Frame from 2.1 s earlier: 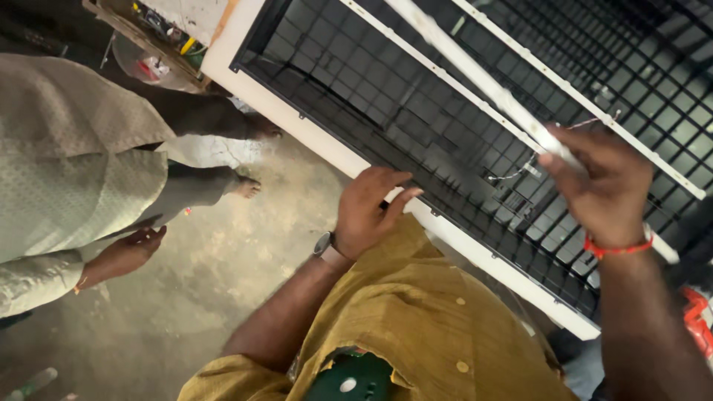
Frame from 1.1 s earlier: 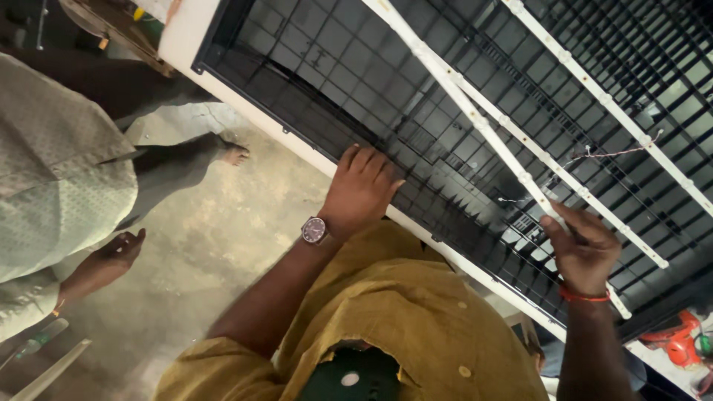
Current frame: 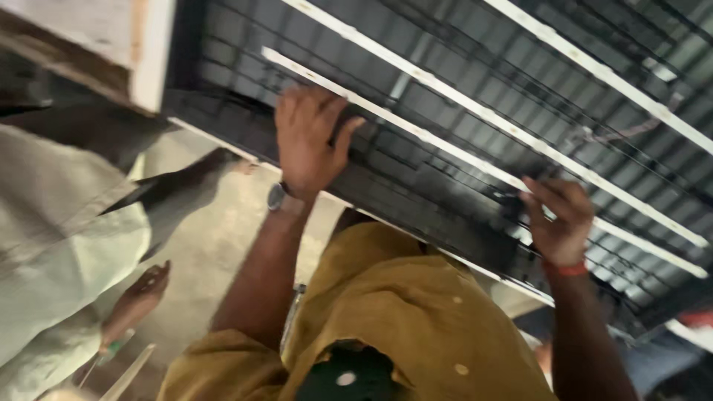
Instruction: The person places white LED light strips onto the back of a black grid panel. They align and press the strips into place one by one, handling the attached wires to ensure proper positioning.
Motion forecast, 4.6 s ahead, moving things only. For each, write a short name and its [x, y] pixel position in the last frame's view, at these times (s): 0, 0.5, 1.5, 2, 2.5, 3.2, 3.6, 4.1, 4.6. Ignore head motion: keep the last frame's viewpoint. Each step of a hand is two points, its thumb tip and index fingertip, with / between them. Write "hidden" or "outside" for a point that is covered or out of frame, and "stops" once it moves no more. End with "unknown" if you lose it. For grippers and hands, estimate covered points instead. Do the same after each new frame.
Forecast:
white LED strip: [468, 159] [447, 176] [426, 159] [426, 163] [423, 162] [422, 161] [421, 158] [425, 169] [448, 182]
left hand: [364, 125]/[351, 102] [362, 174]/[352, 162] [363, 151]/[344, 117] [361, 152]/[344, 126] [362, 152]/[344, 120] [361, 151]/[343, 122] [361, 151]/[340, 120] [358, 158]/[339, 128] [354, 147]/[358, 132]
right hand: [518, 186]/[524, 171] [510, 206]/[514, 195] [477, 190]/[479, 177] [477, 195]/[477, 182] [478, 193]/[478, 180] [475, 194]/[475, 182] [478, 191]/[476, 179] [488, 206]/[491, 191] [566, 250]/[582, 234]

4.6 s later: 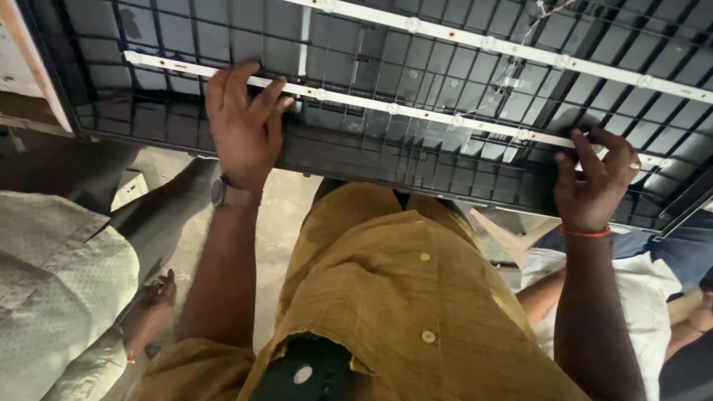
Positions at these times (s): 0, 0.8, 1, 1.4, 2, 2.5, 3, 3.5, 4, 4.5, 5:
white LED strip: [399, 109] [411, 114] [410, 115] [414, 114] [417, 114] [418, 111] [417, 109] [408, 109] [400, 109] [424, 109] [424, 108]
thin twisted wire with connectors: [541, 17] [541, 17] [541, 17] [541, 17] [541, 17] [541, 17] [541, 17] [516, 70] [532, 48] stops
left hand: [284, 99]/[279, 80] [275, 88]/[269, 85] [269, 87]/[264, 85] [263, 94]/[264, 87] [276, 87]/[270, 80] [280, 82]/[271, 78] [278, 81]/[274, 76] [275, 82]/[275, 79] [265, 91]/[267, 85] stops
right hand: [558, 149]/[571, 124] [567, 140]/[570, 132] [570, 136]/[575, 131] [579, 138]/[584, 130] [577, 140]/[581, 134] [583, 136]/[586, 129] [580, 135]/[575, 119] [506, 94]/[489, 84] [591, 129]/[613, 102] [610, 145]/[615, 130] [615, 144]/[616, 132]

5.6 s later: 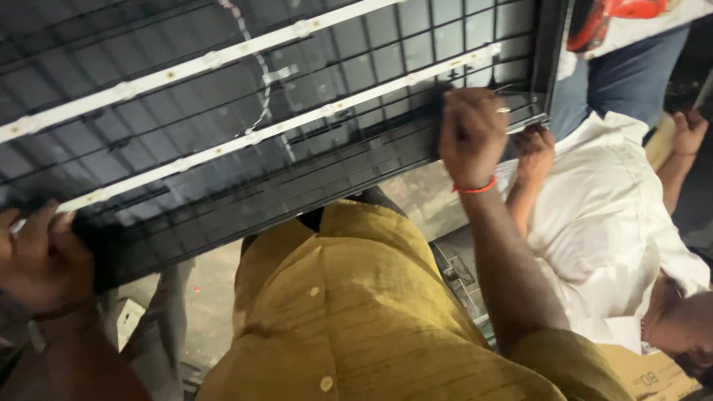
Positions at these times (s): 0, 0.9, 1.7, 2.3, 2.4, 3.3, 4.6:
white LED strip: [209, 154] [240, 144] [203, 140] [175, 152] [179, 150] [202, 149] [218, 144]
thin twisted wire with connectors: [239, 20] [239, 20] [239, 20] [239, 20] [241, 22] [255, 52] [282, 62]
left hand: [61, 223]/[55, 212] [67, 217]/[74, 198] [112, 200]/[32, 188] [91, 199]/[3, 193] [94, 198]/[3, 192] [285, 172]/[260, 128] [311, 164]/[280, 109]
right hand: [450, 99]/[445, 85] [434, 110]/[427, 77] [400, 103]/[402, 68] [356, 115]/[357, 77] [355, 109]/[354, 72] [250, 117]/[233, 113] [302, 114]/[299, 112]

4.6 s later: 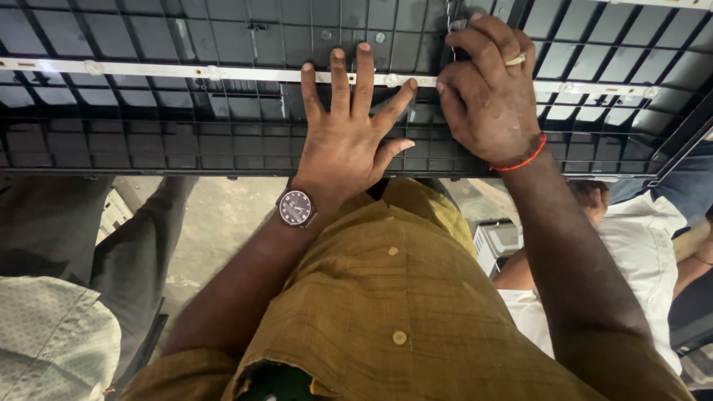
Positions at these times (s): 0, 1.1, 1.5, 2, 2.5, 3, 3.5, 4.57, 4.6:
white LED strip: [340, 78] [335, 77] [337, 76] [333, 75] [337, 78] [340, 79] [342, 72] [375, 64] [375, 64]
thin twisted wire with connectors: [450, 20] [450, 20] [449, 25] [448, 5] outside stops
left hand: [424, 139]/[425, 69] [425, 136]/[425, 63] [417, 141]/[418, 76] [415, 140]/[420, 73] [387, 139]/[367, 69] [383, 137]/[356, 74] [381, 119]/[363, 62] outside outside
right hand: [440, 83]/[443, 80] [442, 86]/[444, 84] [438, 84]/[436, 81] [421, 61]/[424, 71] [451, 105]/[453, 76] [449, 112]/[445, 81] [455, 73]/[459, 47] [465, 2]/outside [462, 4]/outside

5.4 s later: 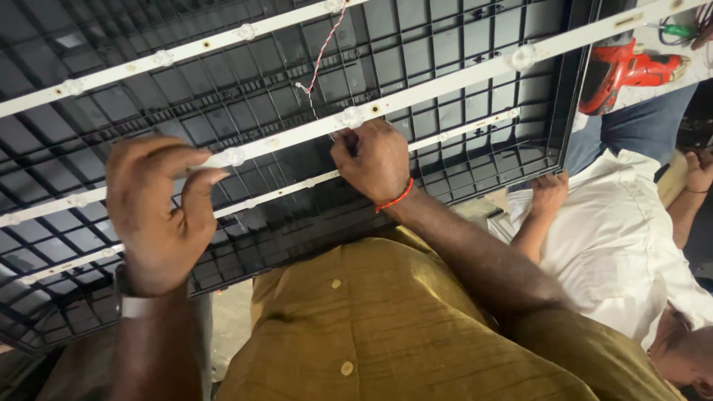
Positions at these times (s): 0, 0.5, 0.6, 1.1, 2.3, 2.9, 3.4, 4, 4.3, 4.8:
white LED strip: [284, 139] [262, 131] [260, 131] [203, 179] [60, 300] [72, 260] [103, 232] [219, 155] [230, 143] [226, 142]
thin twisted wire with connectors: [310, 91] [301, 93] [307, 90] [312, 87] [309, 92] [312, 85] [281, 68] stops
left hand: [220, 163]/[200, 159] [183, 170]/[157, 165] [174, 169]/[149, 159] [85, 221]/[66, 216] [33, 319]/[21, 308] [17, 296]/[3, 290] [74, 253]/[65, 245] [177, 176]/[176, 162] [194, 162]/[184, 145] [174, 166]/[182, 148]
right hand: [336, 138]/[346, 138] [303, 109]/[309, 95] [305, 108]/[312, 95] [319, 98]/[325, 91] [341, 111]/[337, 93] [350, 114]/[346, 90] [357, 119]/[331, 105] [411, 86]/[409, 76] [427, 72]/[424, 63] [430, 65]/[413, 55]

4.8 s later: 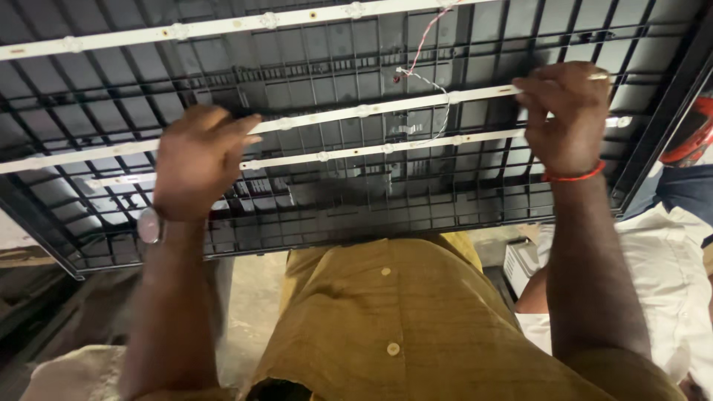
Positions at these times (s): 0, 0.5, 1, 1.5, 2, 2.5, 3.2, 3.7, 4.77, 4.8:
white LED strip: [295, 120] [329, 109] [330, 113] [324, 76] [325, 67] [326, 66] [323, 79] [323, 79] [322, 106] [322, 108]
thin twisted wire with connectors: [411, 72] [411, 72] [411, 72] [411, 72] [411, 72] [411, 72] [411, 72] [367, 40] [396, 56] [396, 56]
left hand: [247, 134]/[258, 118] [273, 124]/[276, 106] [264, 124]/[262, 115] [253, 94]/[250, 82] [249, 84]/[247, 76] [249, 81]/[248, 71] [244, 100]/[250, 86] [240, 101]/[249, 87] [248, 119]/[252, 108] [251, 120]/[254, 109]
right hand: [521, 87]/[508, 74] [606, 82]/[602, 62] [609, 85]/[600, 64] [619, 45]/[611, 22] [613, 19]/outside [426, 72]/[439, 44] [412, 62]/[413, 53] [401, 81]/[405, 67] [514, 87]/[510, 70] [513, 88]/[510, 73]

